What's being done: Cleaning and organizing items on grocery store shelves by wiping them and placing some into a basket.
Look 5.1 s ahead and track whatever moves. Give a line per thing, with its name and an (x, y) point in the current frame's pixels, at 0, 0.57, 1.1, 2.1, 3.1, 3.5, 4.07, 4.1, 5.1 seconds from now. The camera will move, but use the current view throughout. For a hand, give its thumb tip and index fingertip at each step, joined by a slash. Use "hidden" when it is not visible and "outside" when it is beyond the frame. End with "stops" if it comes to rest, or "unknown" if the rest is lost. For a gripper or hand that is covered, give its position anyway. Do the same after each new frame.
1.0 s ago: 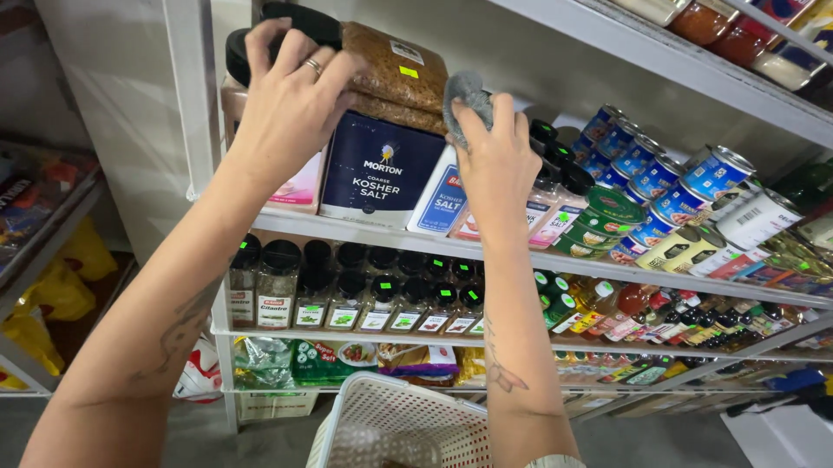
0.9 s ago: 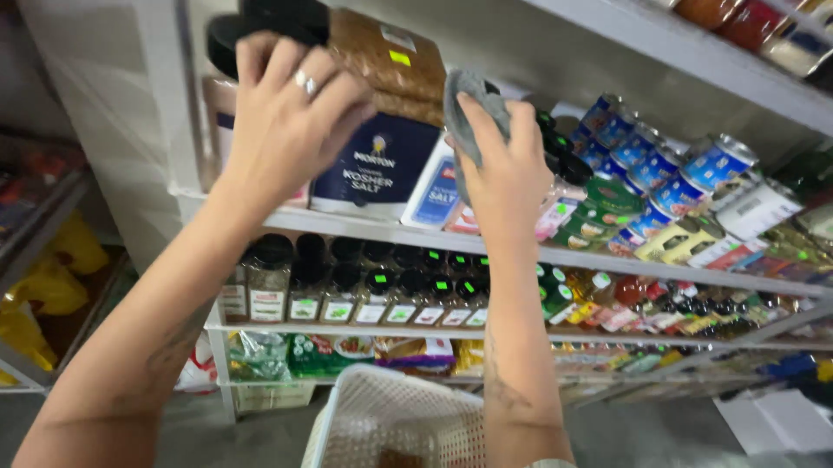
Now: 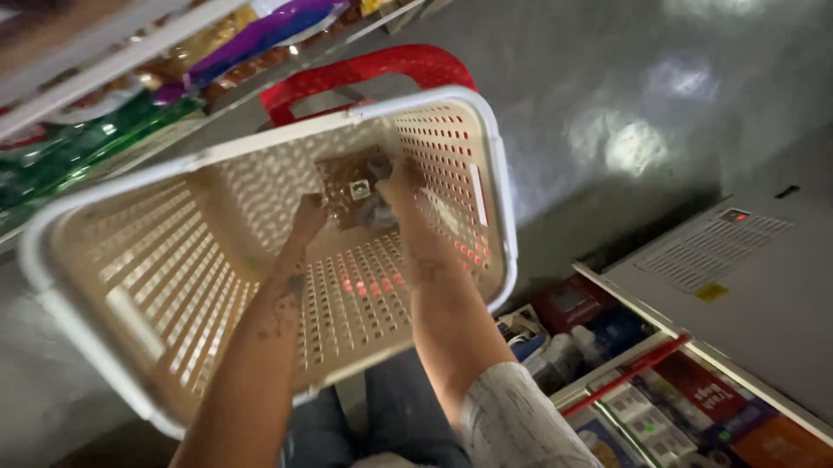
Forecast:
gray cleaning cloth: (377, 195) (366, 217) (287, 200) hidden hidden hidden hidden hidden hidden
clear packet of brown grains: (349, 189) (339, 194) (299, 210) hidden hidden hidden hidden hidden hidden
left hand: (340, 202)/(324, 194) (344, 190)/(324, 189) (294, 187)/(301, 181) unknown
right hand: (379, 179)/(391, 154) (372, 176)/(388, 172) (295, 198)/(299, 129) unknown

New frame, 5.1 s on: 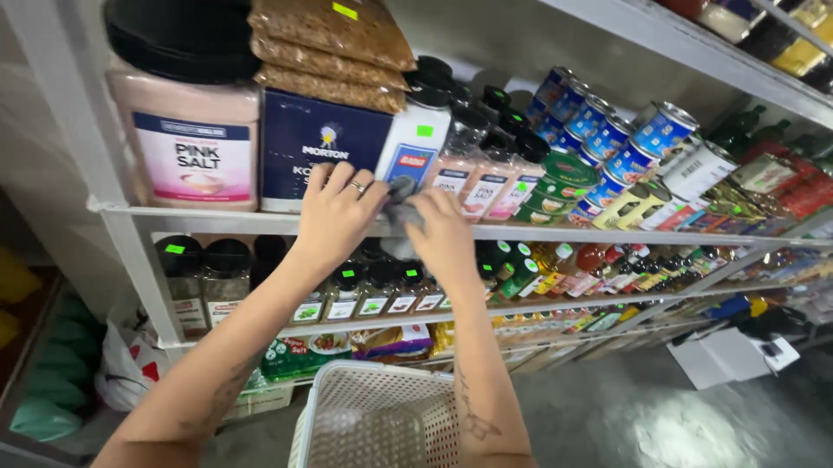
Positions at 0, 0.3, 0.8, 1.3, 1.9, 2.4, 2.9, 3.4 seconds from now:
gray cleaning cloth: (400, 218) (426, 218) (362, 183) (389, 186) (457, 167) (478, 177) (490, 357) outside
white perforated plastic basket: (380, 419) (380, 419) (380, 419) (380, 419) (380, 419) (380, 419) (380, 419) (308, 453)
left hand: (386, 188)/(379, 191) (387, 178)/(377, 174) (291, 89)/(259, 32) (242, 27)/outside (370, 141)/(380, 130) (433, 212)/(444, 170) (387, 368)/(393, 350) outside
right hand: (411, 223)/(410, 201) (438, 191)/(437, 172) (382, 153)/(380, 106) (415, 142)/(387, 60) (468, 143)/(478, 123) (492, 200)/(499, 157) (501, 338)/(499, 336) outside

